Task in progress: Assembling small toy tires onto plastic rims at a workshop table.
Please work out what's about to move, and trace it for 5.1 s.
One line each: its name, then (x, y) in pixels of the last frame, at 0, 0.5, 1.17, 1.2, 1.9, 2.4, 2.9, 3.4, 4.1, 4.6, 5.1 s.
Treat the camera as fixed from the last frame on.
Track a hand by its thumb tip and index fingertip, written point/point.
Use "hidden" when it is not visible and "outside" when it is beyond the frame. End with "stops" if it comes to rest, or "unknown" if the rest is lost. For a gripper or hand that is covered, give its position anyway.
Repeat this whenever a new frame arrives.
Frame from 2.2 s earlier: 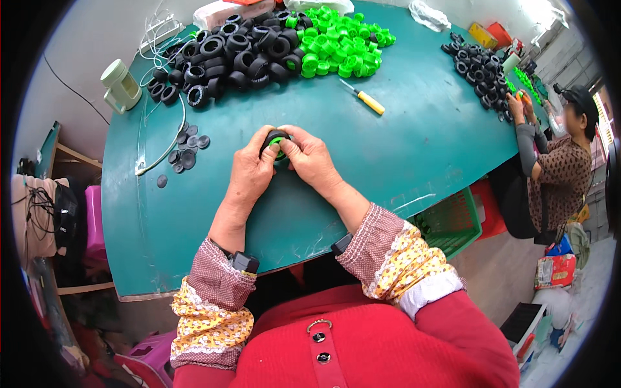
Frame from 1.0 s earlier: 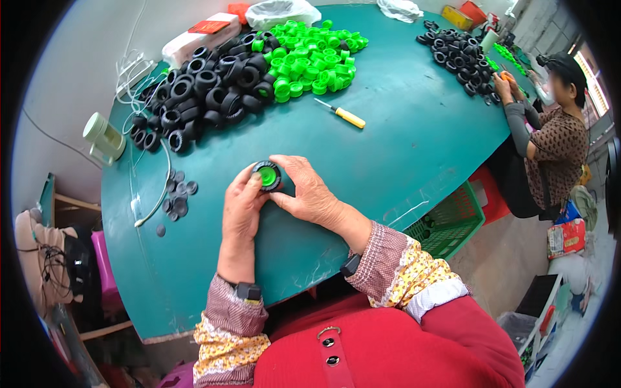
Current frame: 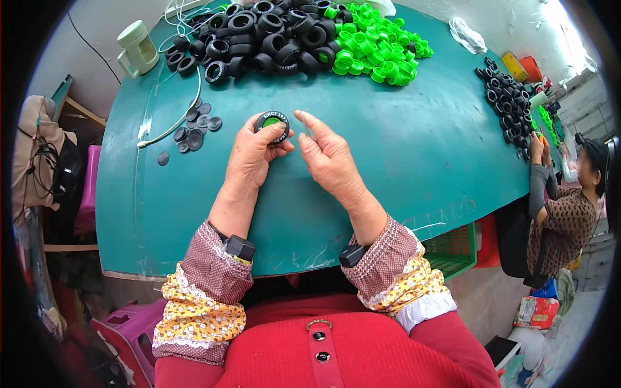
black toy tire with green rim: (272, 127) (280, 128) (289, 127) (289, 126) (286, 130) (293, 133) (290, 138) (295, 127) (295, 133) (296, 135) (294, 126)
yellow-handled screwdriver: (312, 148) (311, 158) (372, 119) (372, 119) (376, 125) stops
left hand: (280, 125)/(280, 119) (291, 127)/(288, 119) (292, 120)/(294, 125) (295, 121)/(295, 125) (297, 133)/(298, 130) (306, 140)/(309, 139) (301, 153)/(300, 154) (309, 130)/(309, 123) (303, 143)/(307, 139) (303, 146)/(311, 136) (305, 122)/(303, 127)
right hand: (301, 139)/(297, 114) (303, 142)/(294, 127) (363, 116)/(369, 109) (366, 114)/(373, 107) (298, 118)/(283, 124) (306, 117)/(295, 127) (300, 121)/(289, 128) (315, 109)/(296, 112) (310, 114)/(292, 124) (315, 116)/(294, 126) (314, 114)/(301, 124)

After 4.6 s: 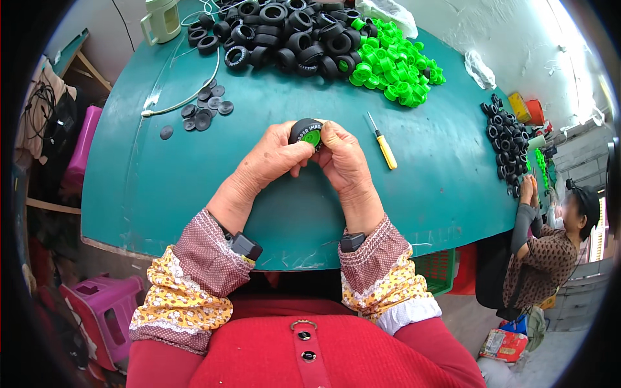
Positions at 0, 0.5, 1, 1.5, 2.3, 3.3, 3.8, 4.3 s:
black toy tire with green rim: (307, 136) (306, 127) (305, 131) (303, 137) (305, 132) (299, 121) (307, 129) (310, 132)
left hand: (312, 147)/(320, 139) (318, 124)/(315, 129) (317, 139)/(318, 142) (315, 149)/(311, 152) (315, 139)/(316, 142) (310, 126)/(309, 125) (318, 131)/(319, 134) (322, 142)/(323, 138)

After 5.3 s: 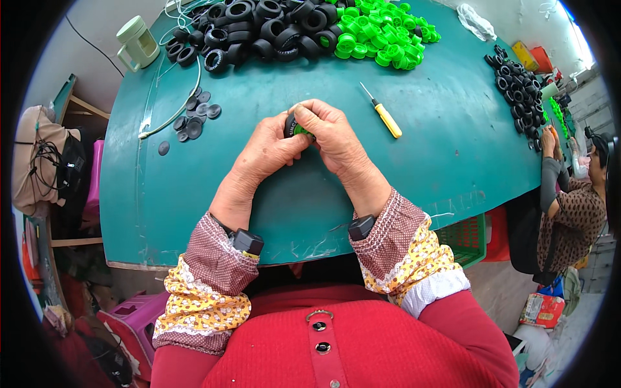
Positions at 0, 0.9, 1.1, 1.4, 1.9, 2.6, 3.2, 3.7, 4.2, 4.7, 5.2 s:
black toy tire with green rim: (298, 126) (298, 119) (294, 117) (286, 118) (291, 122) (291, 119) (284, 125) (288, 116) (246, 104) (261, 112) (267, 119)
yellow-handled screwdriver: (381, 110) (381, 110) (381, 110) (381, 110) (381, 110) (381, 110) (381, 110) (381, 110) (370, 113) (315, 115) (295, 127)
left hand: (312, 135)/(309, 135) (310, 125)/(309, 124) (305, 126)/(305, 126) (290, 115)/(300, 122) (270, 100)/(286, 105) (272, 111)/(287, 112) (278, 116)/(277, 106) (279, 110)/(281, 97) (230, 94)/(251, 95) (276, 112)/(273, 101) (282, 125)/(281, 109)
right hand: (297, 106)/(291, 116) (312, 98)/(292, 109) (298, 106)/(287, 101) (281, 141)/(283, 107) (276, 144)/(288, 101) (278, 141)/(289, 101) (277, 137)/(294, 111) (282, 136)/(298, 98) (361, 109)/(366, 98) (303, 102)/(292, 102) (295, 123)/(278, 105)

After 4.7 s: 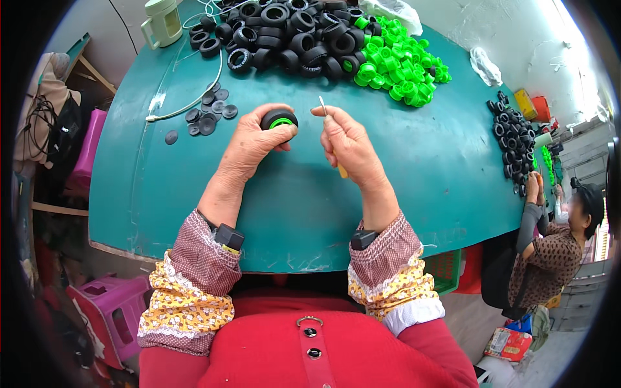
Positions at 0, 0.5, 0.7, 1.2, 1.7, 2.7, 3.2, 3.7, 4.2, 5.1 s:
black toy tire with green rim: (279, 123) (283, 131) (280, 131) (278, 127) (284, 133) stops
yellow-handled screwdriver: (332, 138) (311, 145) (308, 148) (304, 153) (305, 155) (311, 158) stops
left hand: (295, 127)/(292, 114) (297, 140)/(297, 124) (294, 140)/(293, 122) (291, 135)/(291, 116) (283, 138)/(291, 119) (294, 140)/(292, 123) (292, 141)/(290, 126) (297, 138)/(293, 124) (297, 137)/(295, 121) (294, 144)/(292, 131)
right hand: (322, 123)/(310, 119) (310, 140)/(297, 119) (308, 144)/(294, 121) (300, 144)/(296, 122) (306, 157)/(300, 135) (302, 143)/(298, 125) (299, 145)/(293, 126) (306, 141)/(302, 125) stops

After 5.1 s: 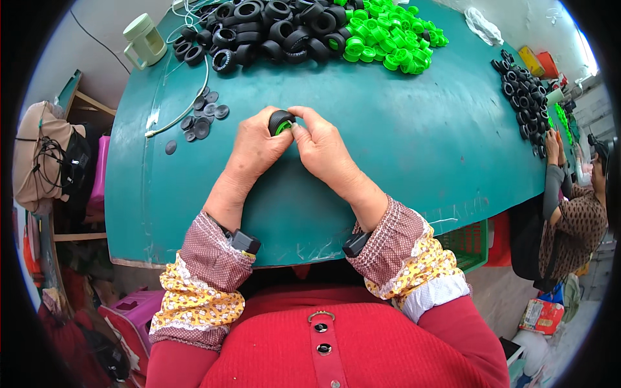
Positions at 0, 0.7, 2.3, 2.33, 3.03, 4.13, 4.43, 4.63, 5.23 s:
black toy tire with green rim: (281, 124) (280, 128) (288, 117) (290, 117) (295, 125) (295, 118) (292, 117) (294, 121) (305, 131)
yellow-handled screwdriver: (309, 144) (304, 146) (385, 112) stops
left hand: (289, 132)/(285, 119) (288, 132)/(284, 118) (291, 115)/(293, 109) (294, 115)/(295, 109) (282, 111)/(293, 109) (290, 109)/(296, 108) (302, 126)/(297, 114) (310, 126)/(311, 122) (323, 143)/(322, 142)
right hand: (296, 126)/(292, 113) (293, 131)/(288, 118) (342, 99)/(340, 94) (326, 103)/(323, 102) (304, 119)/(302, 116) (310, 109)/(302, 116) (305, 110)/(299, 112) (306, 111)/(299, 112) (311, 108)/(299, 125)

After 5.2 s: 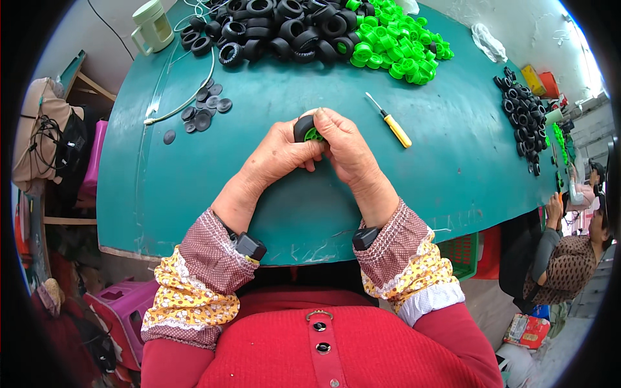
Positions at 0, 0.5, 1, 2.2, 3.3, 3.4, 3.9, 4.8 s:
black toy tire with green rim: (310, 131) (302, 123) (297, 122) (304, 117) (306, 117) (307, 118) (309, 120) (302, 119)
left hand: (327, 145)/(325, 144) (317, 130)/(320, 138) (273, 97)/(302, 107) (299, 114)/(302, 105) (295, 108)/(302, 106) (295, 108)/(302, 108) (314, 129)/(314, 121) (312, 127)/(317, 122)
right hand: (318, 109)/(304, 125) (324, 104)/(306, 105) (289, 146)/(304, 103) (318, 112)/(305, 109) (304, 126)/(308, 98) (305, 125)/(308, 98) (327, 103)/(307, 112) (320, 108)/(303, 113)

